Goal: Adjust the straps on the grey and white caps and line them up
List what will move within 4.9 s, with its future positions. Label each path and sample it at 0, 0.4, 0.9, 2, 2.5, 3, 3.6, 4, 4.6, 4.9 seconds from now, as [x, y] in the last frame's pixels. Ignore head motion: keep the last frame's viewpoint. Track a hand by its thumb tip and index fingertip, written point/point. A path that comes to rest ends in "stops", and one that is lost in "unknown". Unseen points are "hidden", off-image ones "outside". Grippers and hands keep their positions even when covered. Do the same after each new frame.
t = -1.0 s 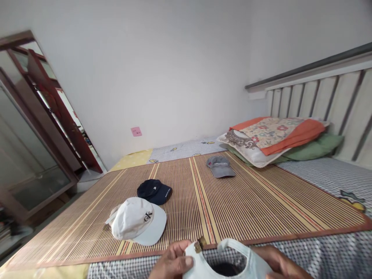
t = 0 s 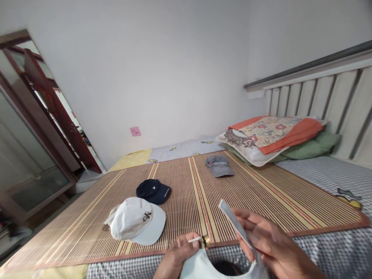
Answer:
white cap with navy pony logo: [203, 270] [202, 268] [199, 270] [197, 272] [196, 272] [199, 274] [202, 276] [204, 278] [207, 278] [202, 277]
left hand: [198, 239]/[201, 250] [198, 236]/[199, 244] [200, 242]/[203, 252] [191, 244]/[194, 251] unknown
right hand: [245, 232]/[227, 213] [226, 225]/[219, 224] [210, 241]/[207, 243] [216, 239]/[216, 246] [215, 241]/[215, 249] [217, 250]/[219, 255] [220, 254]/[221, 259] [217, 260]/[219, 259] [212, 255]/[215, 259] [222, 240]/[213, 248]

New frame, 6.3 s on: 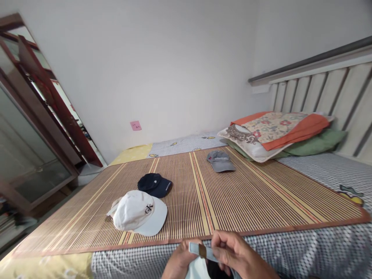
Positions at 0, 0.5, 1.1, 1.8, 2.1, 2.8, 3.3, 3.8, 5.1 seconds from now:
white cap with navy pony logo: [198, 270] [198, 268] [185, 269] [198, 271] [196, 269] [194, 270] [196, 272] [199, 272] [202, 275]
left hand: [200, 248]/[200, 258] [191, 239]/[197, 251] unknown
right hand: [211, 247]/[215, 256] [210, 241]/[215, 252] [229, 261]/[229, 266] [218, 240]/[227, 253] [217, 239]/[224, 254] [216, 245]/[224, 256] [216, 252]/[220, 257] [222, 243]/[218, 251] [227, 243]/[224, 251]

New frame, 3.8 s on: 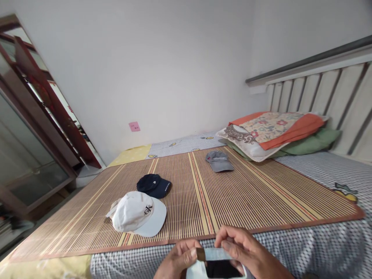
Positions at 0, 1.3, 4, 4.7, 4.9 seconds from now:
white cap with navy pony logo: [199, 271] [201, 274] [204, 268] [215, 250] [207, 245]
left hand: [196, 250]/[200, 263] [198, 246]/[196, 259] [179, 239]/[181, 238] [186, 241]/[204, 244] [182, 231]/[200, 239]

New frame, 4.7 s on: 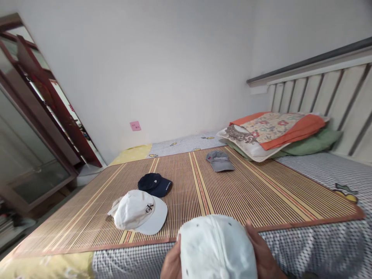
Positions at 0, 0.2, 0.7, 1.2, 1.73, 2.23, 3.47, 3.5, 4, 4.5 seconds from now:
white cap with navy pony logo: [216, 248] [208, 243] [211, 240] [212, 241] [204, 239] [204, 243] [205, 241] [205, 241] [192, 238] [194, 233]
left hand: [188, 239]/[205, 241] [183, 229]/[201, 236] [174, 224]/[198, 220] [181, 224]/[199, 221] [181, 228]/[201, 220] unknown
right hand: [239, 231]/[221, 238] [242, 232]/[227, 238] [227, 213]/[213, 209] [231, 211]/[215, 209] [232, 213]/[213, 212] [226, 226]/[206, 225] [226, 228]/[213, 219] [227, 229]/[214, 219] [220, 226]/[201, 226] [218, 244]/[204, 232]

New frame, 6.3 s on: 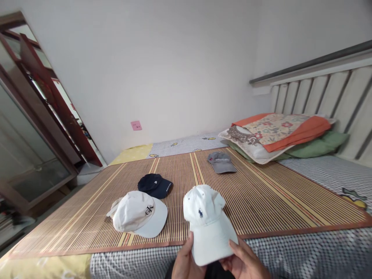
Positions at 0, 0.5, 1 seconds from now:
white cap with navy pony logo: [208, 224] [225, 204] [215, 190]
left hand: [193, 231]/[206, 229] [204, 231]/[205, 230] [204, 217]/[201, 203]
right hand: [229, 238]/[222, 235] [241, 228]/[240, 224] [227, 205]/[229, 208]

